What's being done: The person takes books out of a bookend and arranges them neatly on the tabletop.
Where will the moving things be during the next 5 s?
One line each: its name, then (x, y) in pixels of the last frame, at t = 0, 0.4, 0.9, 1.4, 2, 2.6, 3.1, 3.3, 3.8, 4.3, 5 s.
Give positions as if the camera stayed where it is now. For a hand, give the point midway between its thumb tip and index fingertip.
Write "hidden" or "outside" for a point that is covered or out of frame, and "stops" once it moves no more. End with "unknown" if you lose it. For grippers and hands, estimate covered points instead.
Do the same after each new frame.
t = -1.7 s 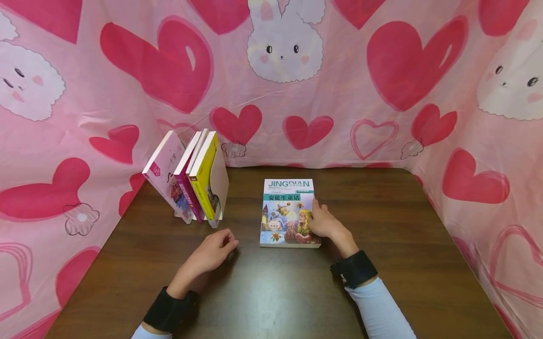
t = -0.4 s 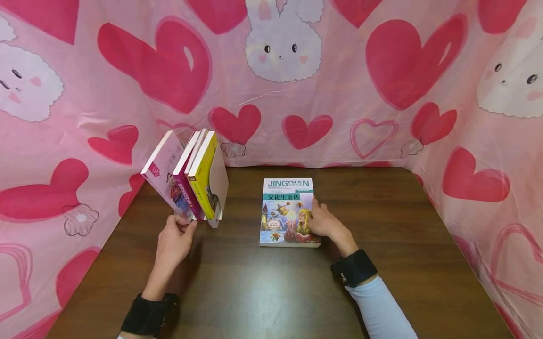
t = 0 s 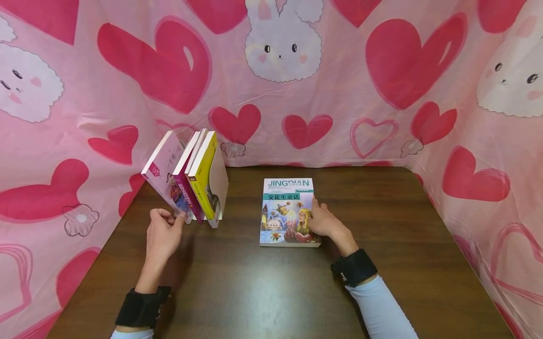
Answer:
left hand: (172, 216) (170, 210) (169, 205) (174, 195) (174, 193) (176, 195) (179, 193) (179, 192) (177, 193) (174, 193) (171, 194)

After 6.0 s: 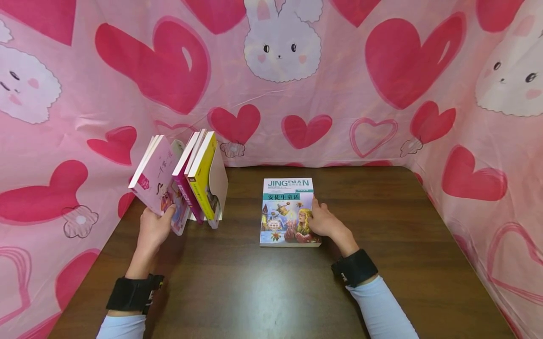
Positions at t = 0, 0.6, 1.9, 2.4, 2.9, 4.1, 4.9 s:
pink illustrated storybook: (160, 185) (158, 189) (156, 196) (155, 200) (153, 204) (152, 212) (154, 218)
left hand: (165, 202) (163, 207) (161, 216) (159, 221) (158, 226) (157, 236) (159, 243)

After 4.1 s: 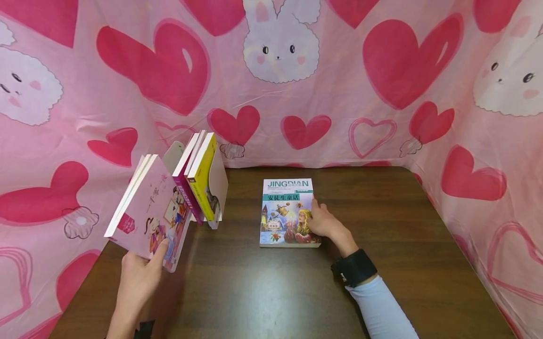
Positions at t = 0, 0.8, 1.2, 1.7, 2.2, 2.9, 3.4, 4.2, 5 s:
pink illustrated storybook: (152, 213) (154, 218) (160, 220) (168, 221) (177, 221) (186, 217) (199, 211) (207, 206) (210, 201)
left hand: (157, 237) (159, 243) (166, 244) (174, 246) (181, 244) (191, 236) (202, 231) (210, 224) (213, 219)

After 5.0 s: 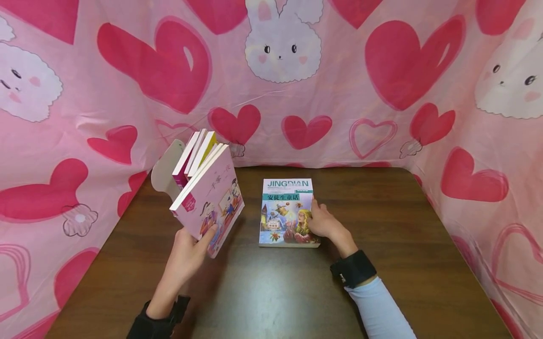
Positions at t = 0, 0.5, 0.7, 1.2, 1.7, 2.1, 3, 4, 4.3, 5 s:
pink illustrated storybook: (210, 200) (219, 197) (220, 195) (223, 193) (229, 192) (230, 190) (239, 190) (259, 199) stops
left hand: (213, 218) (221, 215) (222, 214) (225, 210) (230, 208) (231, 206) (238, 205) (254, 213) stops
right hand: (312, 211) (311, 210) (312, 210) (311, 211) (311, 211) (312, 211) (302, 198) (280, 193) (280, 196) (285, 198)

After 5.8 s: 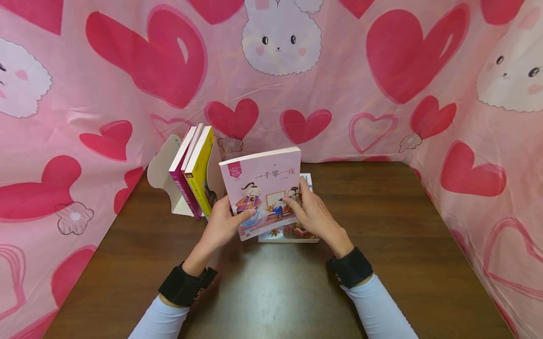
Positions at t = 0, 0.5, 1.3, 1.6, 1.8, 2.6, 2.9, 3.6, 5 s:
pink illustrated storybook: (264, 193) (266, 195) (266, 193) (268, 191) (268, 190) (271, 188) (273, 189) (276, 191) (281, 196)
left hand: (253, 203) (249, 200) (246, 198) (245, 194) (244, 192) (244, 188) (245, 192) (251, 195) (255, 199)
right hand: (287, 193) (288, 193) (290, 191) (290, 189) (290, 189) (293, 189) (296, 186) (299, 187) (301, 190)

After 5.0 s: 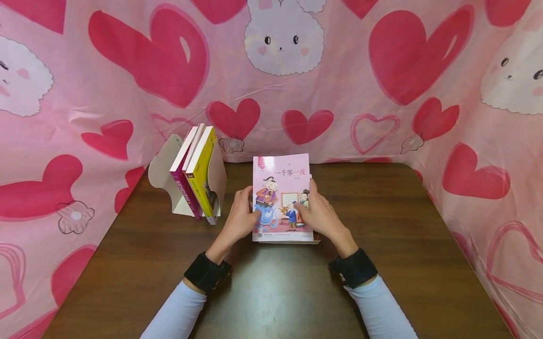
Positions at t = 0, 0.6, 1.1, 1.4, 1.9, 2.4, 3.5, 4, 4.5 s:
pink illustrated storybook: (282, 197) (284, 199) (286, 201) (287, 201) (289, 203) (289, 203) stops
left hand: (256, 200) (260, 202) (262, 203) (264, 204) (267, 205) (268, 207) (269, 212) stops
right hand: (303, 191) (302, 194) (304, 195) (305, 196) (308, 198) (309, 200) (308, 206) stops

